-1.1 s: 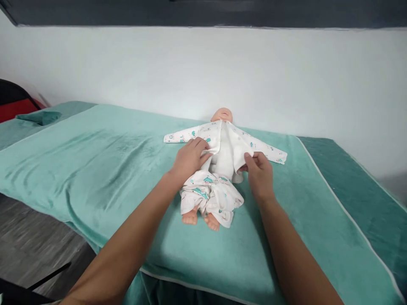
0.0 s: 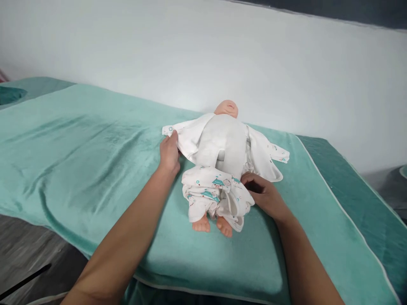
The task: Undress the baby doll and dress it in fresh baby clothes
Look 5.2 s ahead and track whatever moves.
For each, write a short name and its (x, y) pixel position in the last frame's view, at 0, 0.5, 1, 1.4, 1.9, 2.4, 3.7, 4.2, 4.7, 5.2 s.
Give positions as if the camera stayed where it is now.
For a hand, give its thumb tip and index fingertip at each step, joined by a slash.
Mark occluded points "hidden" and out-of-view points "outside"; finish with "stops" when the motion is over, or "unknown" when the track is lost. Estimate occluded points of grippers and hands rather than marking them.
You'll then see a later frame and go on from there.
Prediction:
white printed baby pants: (217, 193) (217, 193) (217, 193) (216, 193) (217, 193) (214, 186) (222, 188) (219, 186) (218, 182) (219, 177)
left hand: (178, 129)/(181, 134) (177, 147)/(177, 138) (196, 153)/(194, 156) (202, 160)/(199, 162) (202, 181)/(204, 180) (196, 153)/(192, 153) (195, 185)/(200, 168) (197, 162)/(193, 155) (202, 151)/(195, 149) (199, 145)/(201, 139)
right hand: (240, 187)/(242, 188) (247, 174)/(244, 175) (239, 178)/(241, 186) (240, 189)/(242, 190) (244, 168)/(246, 171) (237, 172)/(238, 178) (238, 182)/(235, 169) (246, 168)/(241, 166) (249, 162)/(247, 158) (248, 148)/(249, 147)

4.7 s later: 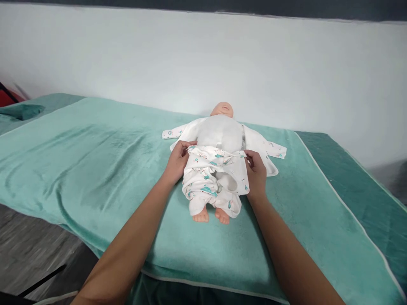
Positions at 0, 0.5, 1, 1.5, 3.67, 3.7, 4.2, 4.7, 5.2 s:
white printed baby pants: (215, 179) (215, 174) (213, 173) (215, 171) (218, 168) (218, 167) (219, 165) (219, 168) (217, 170)
left hand: (197, 150)/(191, 148) (195, 145)/(197, 139) (205, 138)/(201, 138) (205, 128)/(203, 130) (206, 130)/(212, 122) (206, 130)/(212, 122) (198, 142)/(200, 137) (197, 159)/(201, 160) (195, 163)/(194, 167)
right hand: (241, 158)/(240, 154) (241, 145)/(242, 145) (239, 139)/(238, 142) (237, 134)/(237, 137) (233, 133)/(227, 126) (234, 134)/(228, 126) (233, 153)/(231, 151) (229, 168)/(226, 163) (241, 176)/(237, 180)

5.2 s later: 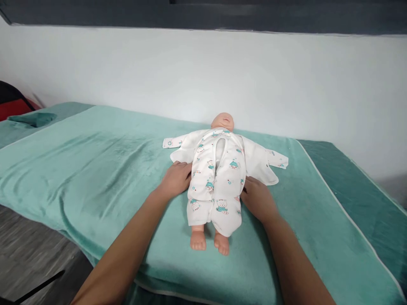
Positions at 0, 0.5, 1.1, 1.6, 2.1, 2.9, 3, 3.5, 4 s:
left hand: (194, 172)/(193, 175) (193, 159)/(195, 155) (203, 154)/(209, 152) (201, 153)/(209, 151) (202, 161)/(207, 152) (202, 157)/(204, 150) stops
right hand: (239, 186)/(236, 190) (242, 165)/(242, 163) (234, 163)/(232, 158) stops

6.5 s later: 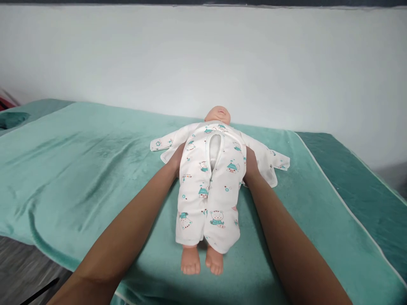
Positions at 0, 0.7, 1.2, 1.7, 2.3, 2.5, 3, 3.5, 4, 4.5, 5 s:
white printed baby pants: (211, 184) (210, 179) (209, 186) (210, 187) (209, 181) (208, 178) (206, 176) (199, 188) (205, 182) (206, 186) (202, 192)
right hand: (232, 148)/(233, 152) (236, 146)/(233, 142) (225, 128)/(227, 132) (225, 124)/(229, 130) (231, 134)/(224, 128) (237, 158)/(234, 145) (199, 231)/(195, 227) (199, 249)/(194, 259) (226, 239)/(223, 228) (231, 256)/(228, 258) (232, 267)/(232, 269)

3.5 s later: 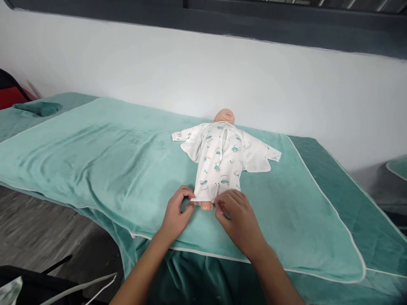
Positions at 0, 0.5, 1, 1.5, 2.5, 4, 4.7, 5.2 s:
white printed baby pants: (219, 164) (225, 163) (228, 165) (226, 168) (226, 165) (228, 168) stops
left hand: (192, 198)/(194, 197) (215, 201)/(224, 192) (219, 199)/(224, 198) (211, 208)/(216, 202) (205, 202)/(208, 200) (207, 161)/(209, 163) (197, 166)/(201, 170) (187, 157)/(192, 156)
right hand: (220, 201)/(219, 205) (236, 201)/(234, 194) (242, 205)/(239, 206) (241, 214)/(241, 217) (226, 197)/(222, 199) unknown

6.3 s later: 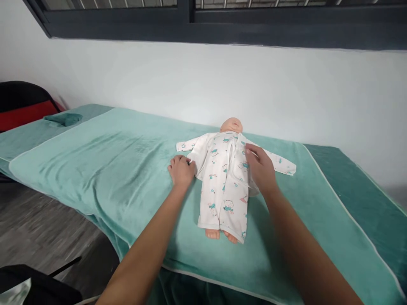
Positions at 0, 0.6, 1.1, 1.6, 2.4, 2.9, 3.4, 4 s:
left hand: (192, 161)/(189, 161) (227, 172)/(229, 173) (224, 175)/(228, 176) (214, 167)/(218, 170) (229, 169)/(235, 170) (229, 129)/(232, 131) (235, 129)/(233, 131) (234, 130)/(234, 131)
right hand: (247, 150)/(245, 146) (236, 143)/(235, 136) (212, 141)/(217, 136) (237, 127)/(236, 131) (242, 134)/(247, 137) (235, 134)/(241, 139) (237, 127)/(236, 131) (236, 128)/(235, 132)

